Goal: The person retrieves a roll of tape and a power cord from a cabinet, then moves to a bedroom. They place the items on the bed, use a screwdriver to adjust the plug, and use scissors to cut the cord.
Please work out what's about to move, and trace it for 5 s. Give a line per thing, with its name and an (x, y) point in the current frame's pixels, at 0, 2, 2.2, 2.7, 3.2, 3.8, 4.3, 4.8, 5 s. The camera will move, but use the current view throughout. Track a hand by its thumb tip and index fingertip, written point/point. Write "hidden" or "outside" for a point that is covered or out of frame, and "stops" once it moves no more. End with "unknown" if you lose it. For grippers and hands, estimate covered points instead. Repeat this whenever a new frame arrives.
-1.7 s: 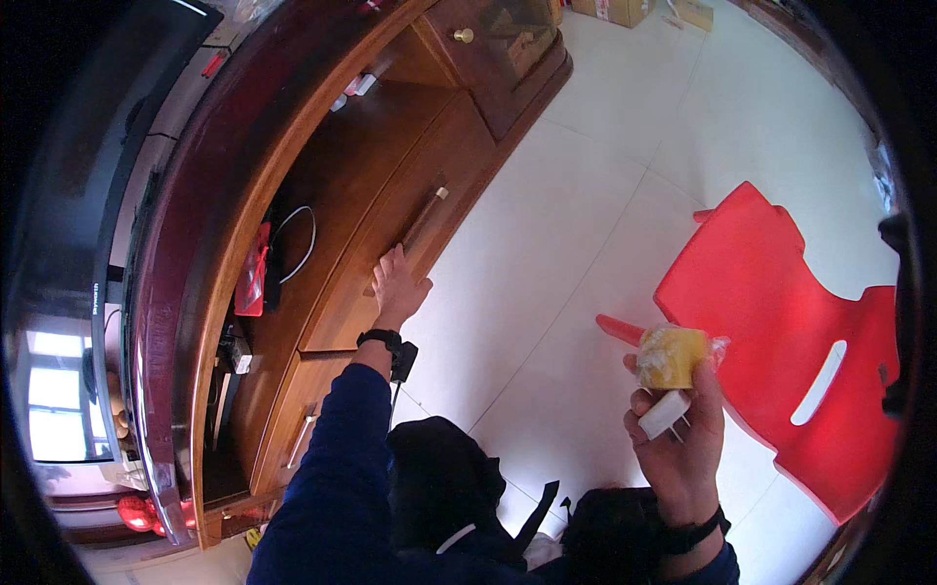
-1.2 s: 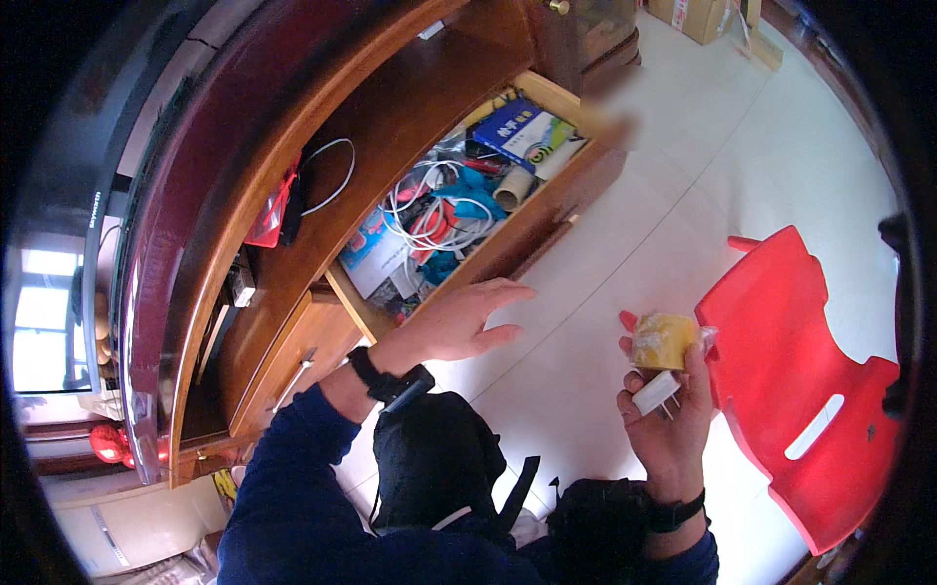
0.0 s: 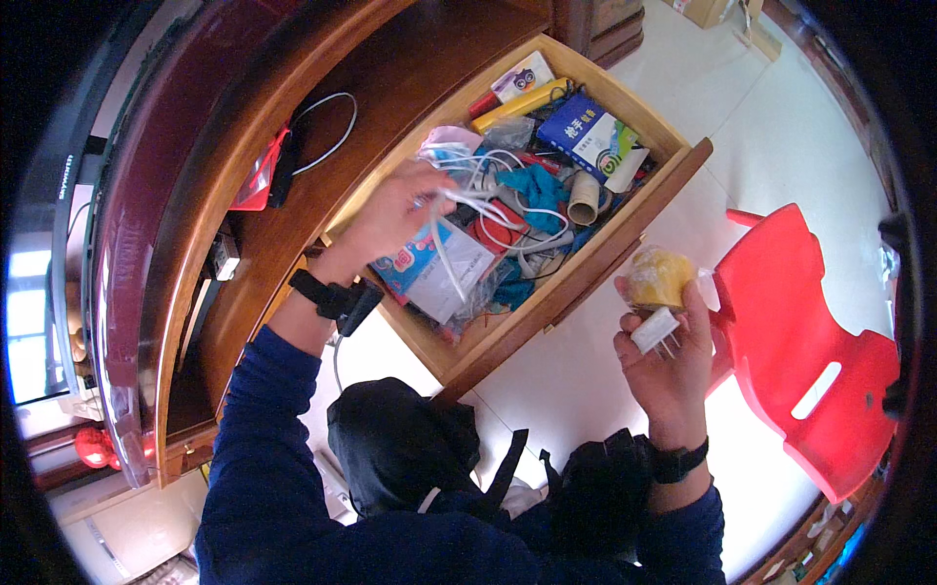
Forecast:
yellow tape roll: (660, 278) (693, 283) (685, 284) (763, 263) (837, 334) (826, 315) (830, 334) (839, 359) (837, 364)
white charger adapter: (654, 329) (670, 352) (660, 354) (733, 323) (791, 381) (790, 364) (784, 373) (784, 392) (783, 398)
grey power cord with plug: (466, 216) (462, 97) (492, 118) (684, 253) (750, 250) (761, 248) (761, 255) (770, 262) (772, 271)
white USB cable: (505, 205) (533, 102) (564, 119) (603, 227) (583, 159) (573, 187) (590, 264) (623, 271) (623, 282)
thin black cable: (539, 260) (539, 260) (539, 260) (539, 260) (539, 260) (539, 260) (612, 285) (622, 276) (598, 277)
left hand: (447, 206)/(454, 187) (391, 75)/(428, 66) (453, 94)/(486, 93) (552, 241)/(585, 204) (409, 136)/(409, 132) (297, 153)/(306, 144) (440, 203)/(462, 168) (633, 244)/(637, 237) (622, 243)/(622, 248)
right hand: (696, 282)/(652, 267) (747, 279)/(666, 239) (743, 279)/(658, 237) (793, 285)/(741, 220) (834, 328)/(825, 284) (850, 343)/(801, 284) (840, 340)/(803, 312) (838, 339)/(815, 343) (840, 346)/(814, 350)

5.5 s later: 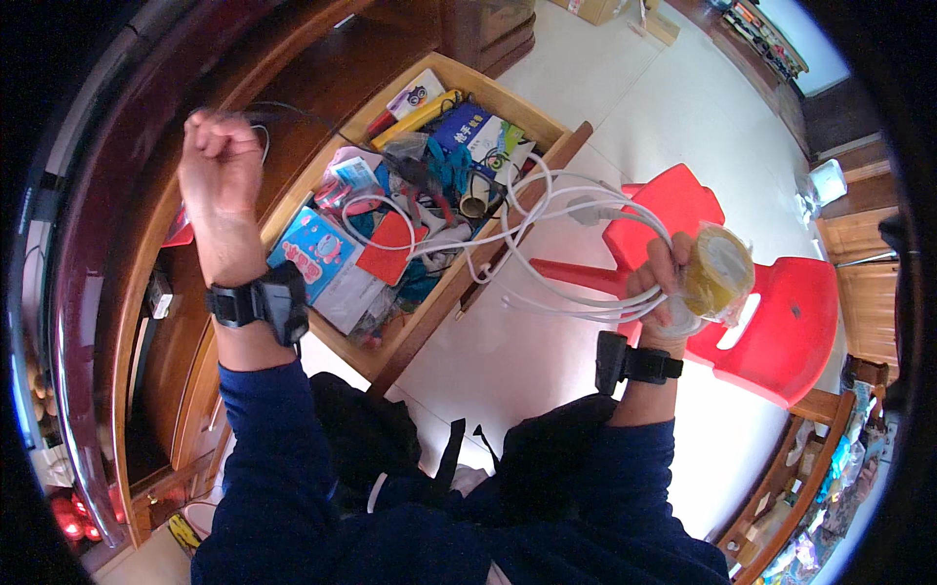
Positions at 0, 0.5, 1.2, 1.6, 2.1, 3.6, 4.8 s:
yellow tape roll: (717, 272) (751, 280) (743, 270) (733, 275) (731, 275) (759, 285) (718, 234)
white charger adapter: (672, 319) (712, 310) (702, 309) (690, 315) (685, 317) (715, 312) (691, 273)
grey power cord with plug: (637, 214) (678, 208) (663, 203) (648, 210) (639, 205) (681, 200) (623, 195)
white USB cable: (498, 234) (544, 197) (531, 202) (540, 206) (532, 176) (589, 205) (502, 210)
thin black cable: (403, 158) (421, 128) (509, 182) (500, 220) (394, 258) stops
left hand: (188, 118)/(189, 128) (153, 153)/(157, 150) (315, 115)/(324, 109) (432, 145)/(433, 112) (442, 167)/(438, 175) (566, 291)/(582, 252) (486, 176)/(502, 202)
right hand: (723, 274)/(687, 262) (754, 285)/(733, 260) (747, 277)/(721, 252) (732, 271)/(704, 260) (733, 277)/(701, 261) (760, 280)/(749, 260) (747, 254)/(698, 207)

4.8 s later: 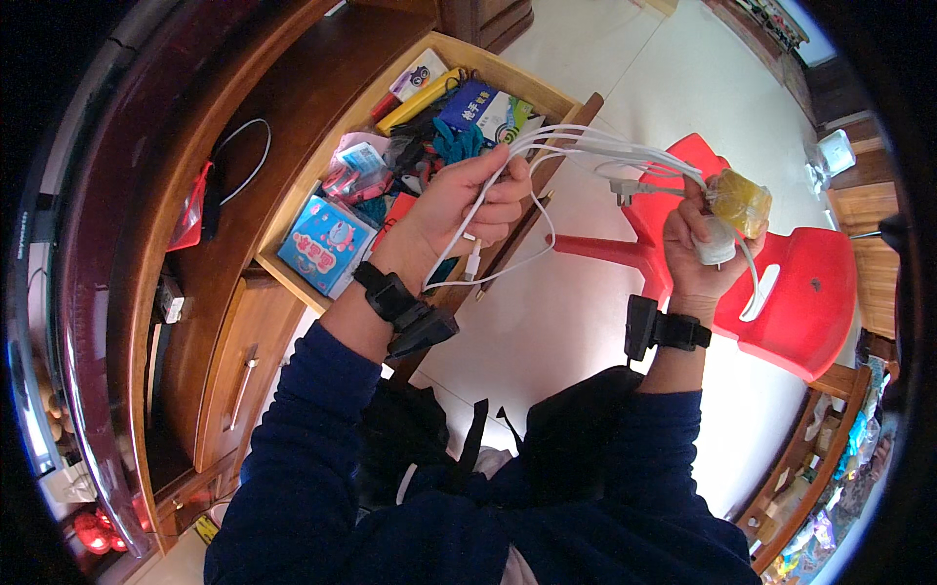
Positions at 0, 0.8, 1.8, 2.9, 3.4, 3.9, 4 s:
yellow tape roll: (739, 203) (737, 201) (759, 220) hidden hidden hidden hidden
white charger adapter: (714, 243) (708, 242) (726, 250) hidden hidden (880, 394) (870, 388)
grey power cord with plug: (644, 164) (637, 154) (656, 167) hidden hidden (784, 207) (783, 205)
white USB cable: (520, 183) (512, 179) (478, 128) (433, 175) (436, 216) (484, 183) (484, 186)
left hand: (501, 148)/(520, 174) (497, 137)/(534, 153) (392, 107)/(409, 128) (284, 172)/(296, 170) (290, 187)/(292, 188) (348, 105)/(372, 92) (358, 104)/(380, 89)
right hand: (768, 223)/(718, 176) (764, 220)/(715, 171) (777, 241)/(738, 189) unknown

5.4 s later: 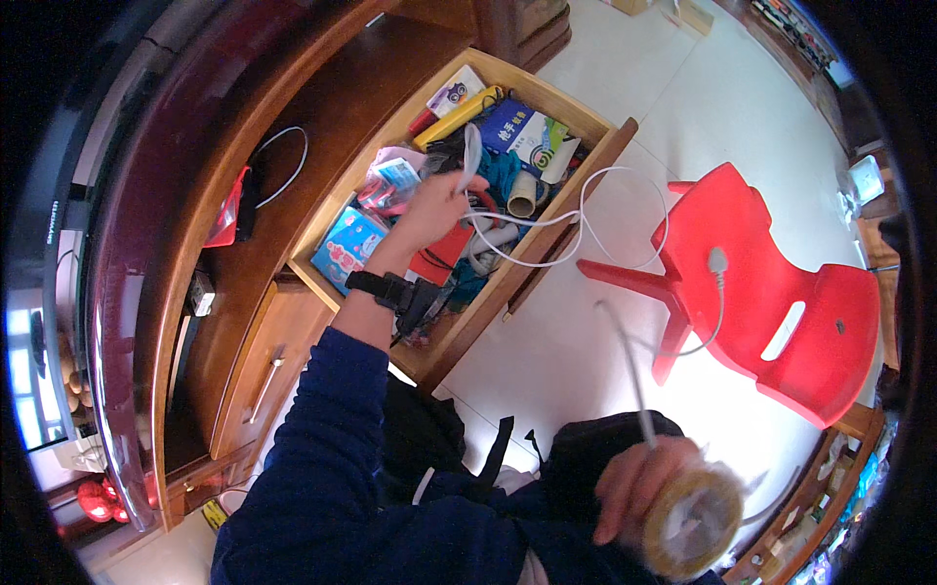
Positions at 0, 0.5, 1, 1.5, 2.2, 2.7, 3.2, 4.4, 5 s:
yellow tape roll: (691, 522) (600, 465) (590, 495) (593, 503) (571, 443) (566, 414) (594, 408) (597, 417) (642, 394)
grey power cord with plug: (688, 351) (559, 393) (566, 434) (569, 431) (522, 349) (501, 336) (515, 335) (535, 336) (560, 315)
white USB cable: (549, 219) (557, 203) (784, 239) (761, 292) stops
thin black cable: (430, 282) (430, 282) (430, 282) (430, 282) (430, 282) (430, 282) (344, 224) (412, 236) (436, 253)
small red booklet: (442, 252) (442, 252) (442, 252) (442, 252) (442, 252) (442, 252) (406, 201) hidden hidden
white paper booklet: (401, 295) (401, 295) (401, 295) (401, 295) (401, 295) (372, 289) hidden (428, 248) (429, 259)
left hand: (463, 204)/(481, 187) (480, 190)/(472, 189) (762, 282)/(762, 277) (725, 323)/(744, 304) (435, 293)/(442, 287) (448, 308)/(447, 242) (349, 229)/(357, 183) (438, 286)/(449, 253) (525, 209)/(551, 174)
right hand: (724, 522)/(621, 521) (664, 452)/(556, 458) (636, 486)/(557, 471) (638, 504)/(560, 475) (616, 439)/(539, 426) (625, 415)/(534, 395) (650, 401)/(559, 392) (659, 414)/(560, 401) (695, 398)/(602, 370)

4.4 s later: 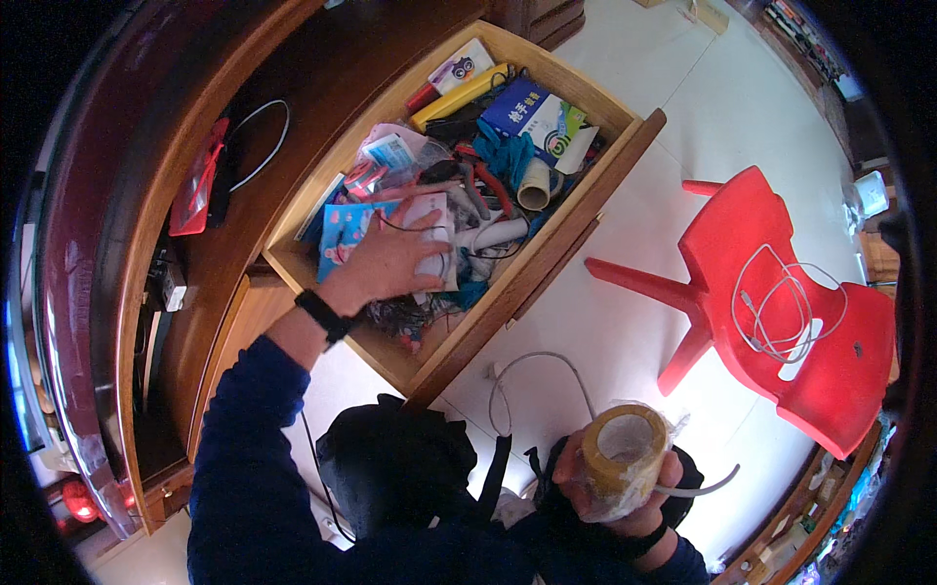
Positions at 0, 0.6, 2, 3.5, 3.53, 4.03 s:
wooden drawer: (466, 205) (466, 205) (455, 201) (375, 162) stops
yellow tape roll: (625, 453) (672, 425) (674, 405) outside outside hidden
grey power cord with plug: (556, 355) (584, 330) (615, 335) (591, 551) (610, 565) hidden
thin black cable: (410, 227) (446, 253) (446, 253) hidden hidden hidden
left hand: (434, 283)/(448, 246) (538, 200)/(570, 163) (487, 278)/(506, 266) (480, 383)/(500, 392) (474, 381)/(495, 391) unknown
right hand: (694, 452)/(582, 432) (727, 430)/(630, 397) (722, 398)/(638, 378) outside outside unknown

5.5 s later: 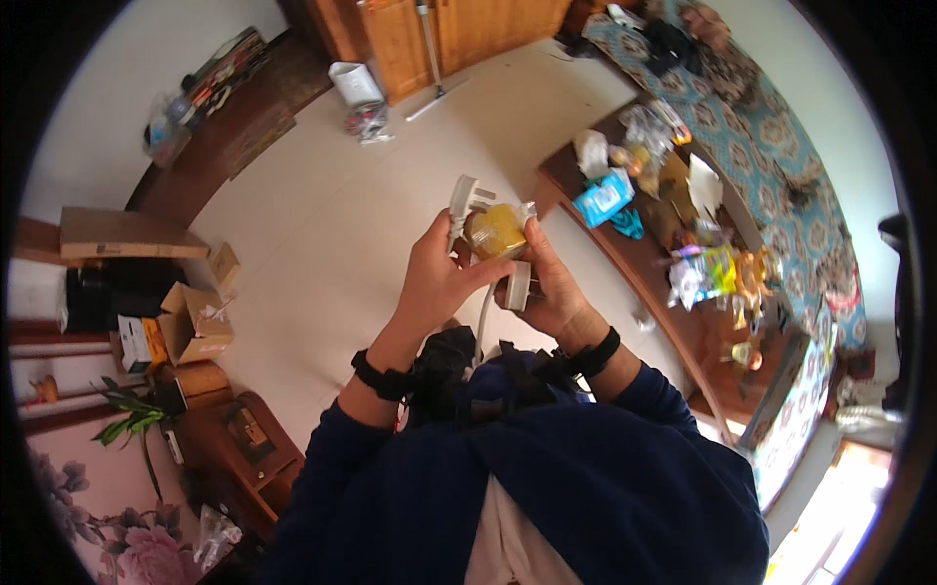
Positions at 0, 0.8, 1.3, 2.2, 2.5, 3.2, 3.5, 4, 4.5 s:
yellow tape roll: (496, 231) (257, 83) (228, 59) (200, 50) (166, 63) (132, 86) (119, 93) (97, 117) (77, 157)
white charger adapter: (517, 285) (282, 83) (244, 66) (204, 53) (172, 61) (134, 81) (123, 88) (100, 113) (80, 151)
grey power cord with plug: (485, 304) (276, 52) (270, 30) (196, 37) (152, 65) (121, 92) (110, 106) (87, 132) (74, 168)
left hand: (494, 243)/(487, 220) (238, 93)/(245, 91) (217, 58)/(218, 66) (189, 50)/(189, 51) (154, 66)/(157, 67) (121, 99)/(124, 99) (101, 117)/(102, 117) (91, 139)/(86, 138) (71, 176)/(69, 181)
right hand: (539, 219)/(487, 236) (261, 79)/(268, 85) (231, 56)/(233, 66) (196, 50)/(204, 50) (166, 63)/(166, 66) (134, 83)/(130, 87) (118, 90)/(120, 95) (96, 112)/(97, 121) (76, 151)/(77, 161)

